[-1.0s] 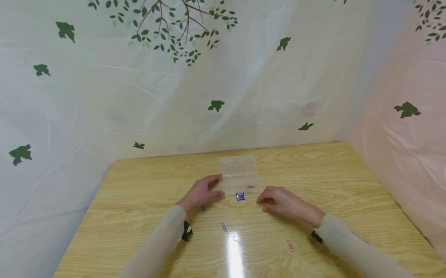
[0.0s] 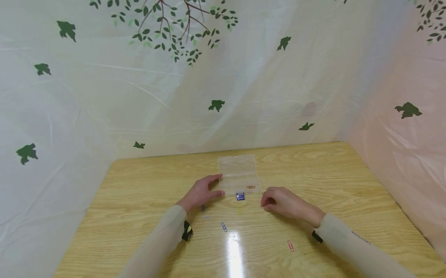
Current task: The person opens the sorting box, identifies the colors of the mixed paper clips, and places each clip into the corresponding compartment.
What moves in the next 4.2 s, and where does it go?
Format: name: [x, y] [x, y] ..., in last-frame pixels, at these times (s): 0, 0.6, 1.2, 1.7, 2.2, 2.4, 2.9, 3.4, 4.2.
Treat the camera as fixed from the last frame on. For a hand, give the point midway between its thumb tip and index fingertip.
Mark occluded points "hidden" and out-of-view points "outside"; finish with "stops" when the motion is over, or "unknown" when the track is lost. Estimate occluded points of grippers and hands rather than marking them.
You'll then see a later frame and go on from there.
light pink paper clip: [263, 206] [264, 204] [265, 203] [264, 195] [261, 188] [260, 186] [257, 181] [255, 177] [253, 173]
right hand: [264, 207] [265, 206] [267, 203] [265, 197] [262, 190] [261, 187] [259, 182] [257, 178] [254, 173]

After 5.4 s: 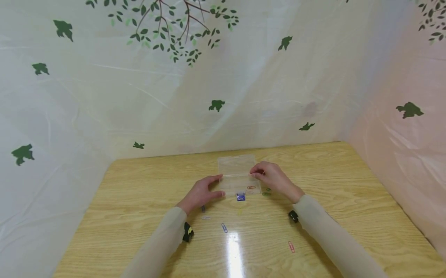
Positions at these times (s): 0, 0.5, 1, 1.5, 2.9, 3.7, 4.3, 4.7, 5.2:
right hand: [252, 175] [252, 177] [255, 178] [264, 183] [270, 187] [272, 189] [272, 188] [273, 186] [269, 181]

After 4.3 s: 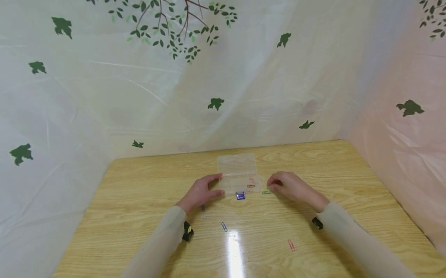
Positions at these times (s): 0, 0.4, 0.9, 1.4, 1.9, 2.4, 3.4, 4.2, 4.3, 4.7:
green paper clip: [268, 187] [269, 185] [265, 179] [257, 176] [248, 174] [242, 173] [241, 176] [244, 181] stops
right hand: [271, 186] [271, 184] [267, 179] [259, 175] [250, 173] [244, 173] [242, 174] [252, 172] [253, 173] [260, 178]

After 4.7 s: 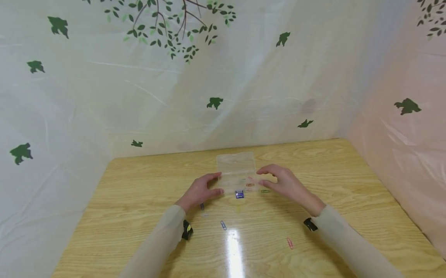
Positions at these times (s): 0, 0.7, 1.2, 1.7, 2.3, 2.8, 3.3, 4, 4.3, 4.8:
red paper clip: [290, 243] [290, 243] [290, 243] [290, 245] [285, 231] [281, 221] [281, 221] [281, 221] [279, 215] [273, 200]
right hand: [259, 178] [272, 195] [279, 214] [281, 228] [278, 221] [277, 218] [280, 222] [282, 222] [281, 216] [274, 200]

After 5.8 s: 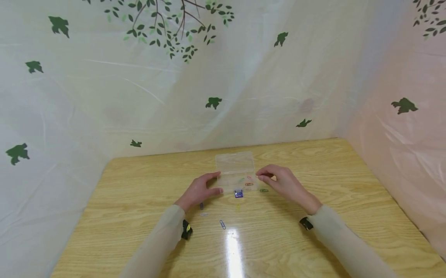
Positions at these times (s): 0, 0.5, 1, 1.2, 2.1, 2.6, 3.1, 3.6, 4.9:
red paper clip: [257, 176] [253, 171] [250, 170] [250, 170] [249, 174] stops
right hand: [259, 177] [254, 171] [252, 170] [251, 170] [251, 172] [251, 173] [248, 180] [243, 188] [236, 206]

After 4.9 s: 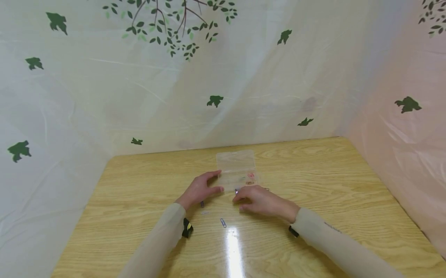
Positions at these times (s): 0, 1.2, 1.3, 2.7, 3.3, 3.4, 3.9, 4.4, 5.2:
yellow paper clip: [238, 205] [238, 208] [238, 208] [239, 184] [236, 173] [235, 171] [232, 169] [232, 169] [230, 173]
right hand: [237, 207] [239, 211] [239, 210] [240, 185] [237, 173] [237, 172] [234, 169] [234, 169] [232, 173]

